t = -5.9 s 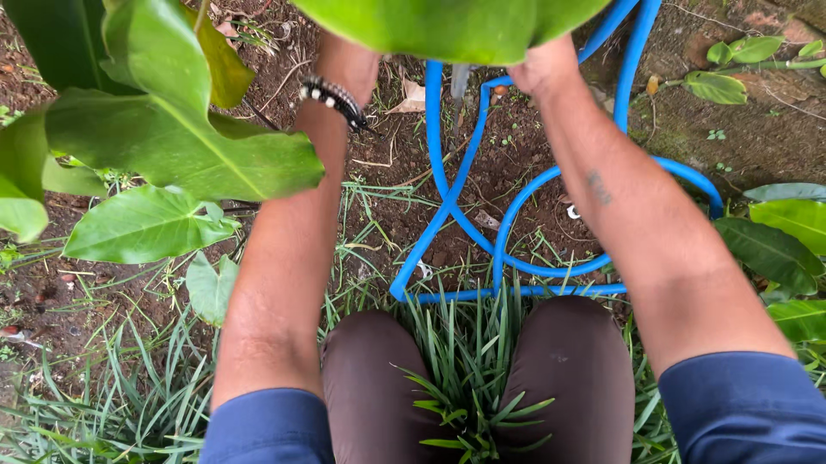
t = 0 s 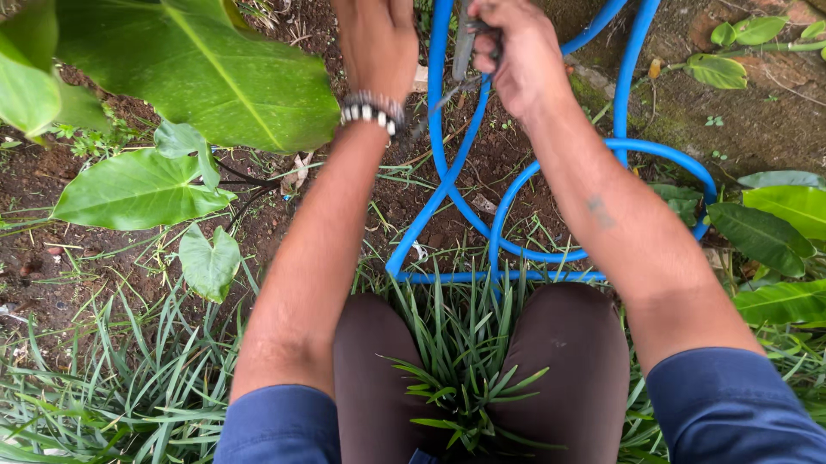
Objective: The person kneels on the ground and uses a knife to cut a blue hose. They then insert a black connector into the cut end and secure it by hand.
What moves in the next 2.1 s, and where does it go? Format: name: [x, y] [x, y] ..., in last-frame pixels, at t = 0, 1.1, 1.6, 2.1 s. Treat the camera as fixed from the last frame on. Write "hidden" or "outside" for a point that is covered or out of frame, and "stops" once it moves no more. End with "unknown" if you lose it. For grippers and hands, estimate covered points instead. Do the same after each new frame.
thin black rubber strip: [452, 93] hidden hidden [434, 90]

